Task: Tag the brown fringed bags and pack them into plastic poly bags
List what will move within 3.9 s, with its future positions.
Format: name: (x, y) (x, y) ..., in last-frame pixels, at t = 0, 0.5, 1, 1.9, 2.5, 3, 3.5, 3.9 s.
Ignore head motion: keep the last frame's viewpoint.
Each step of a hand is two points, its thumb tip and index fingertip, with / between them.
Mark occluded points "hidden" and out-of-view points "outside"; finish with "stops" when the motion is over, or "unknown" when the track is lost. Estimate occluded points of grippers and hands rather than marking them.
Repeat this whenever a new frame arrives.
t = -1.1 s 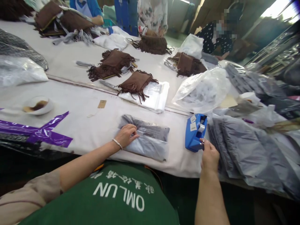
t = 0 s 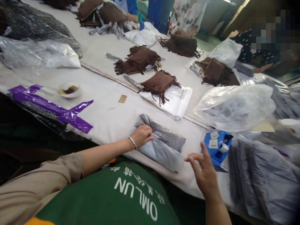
clear poly bag with wrapped bag inside: (160, 141) (160, 143) (158, 142) (154, 136) (154, 140) (150, 143) (151, 143) (159, 138)
left hand: (154, 139)/(151, 137) (153, 141)/(150, 138) (153, 141)/(150, 138) (156, 153)/(161, 150) (148, 148)/(150, 149) (135, 132)/(131, 133) (135, 132)/(132, 133) (137, 129)/(142, 122)
right hand: (192, 161)/(203, 147) (175, 136)/(177, 133) (168, 137)/(174, 138) (165, 152)/(164, 143) (152, 152)/(150, 155) (141, 133)/(145, 135) (144, 130)/(149, 125) (138, 132)/(140, 122)

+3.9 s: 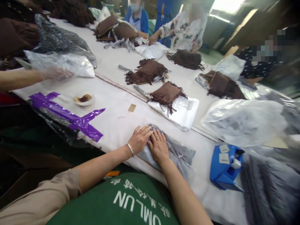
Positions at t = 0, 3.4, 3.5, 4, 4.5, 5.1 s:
brown fringed bag: (150, 68) (145, 69) (145, 76) (144, 79) (184, 103) (170, 148)
left hand: (146, 140)/(151, 133) (146, 72)/(145, 71) (145, 76)/(144, 75) (145, 71)/(142, 71) (164, 111)/(166, 109) (147, 148)/(148, 146)

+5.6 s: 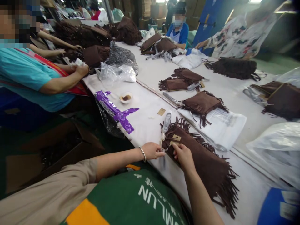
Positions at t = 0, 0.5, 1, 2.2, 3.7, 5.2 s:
left hand: (165, 156)/(161, 156) (169, 145)/(168, 142) (159, 123)/(166, 122) (159, 127)/(160, 129) (169, 144)/(173, 147) (191, 186)/(210, 181)
right hand: (174, 144)/(175, 150) (181, 158)/(182, 165) (173, 161)/(179, 151) (179, 163)/(176, 150) (184, 167)/(178, 151) (223, 224)/(218, 207)

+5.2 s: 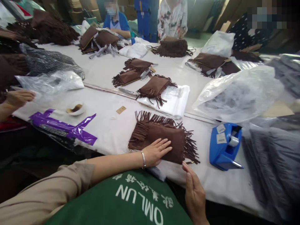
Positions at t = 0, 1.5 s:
brown fringed bag: (163, 140) (155, 140)
left hand: (161, 161)/(172, 148) (158, 156)/(163, 154)
right hand: (185, 174)/(182, 164) (187, 148)/(175, 142)

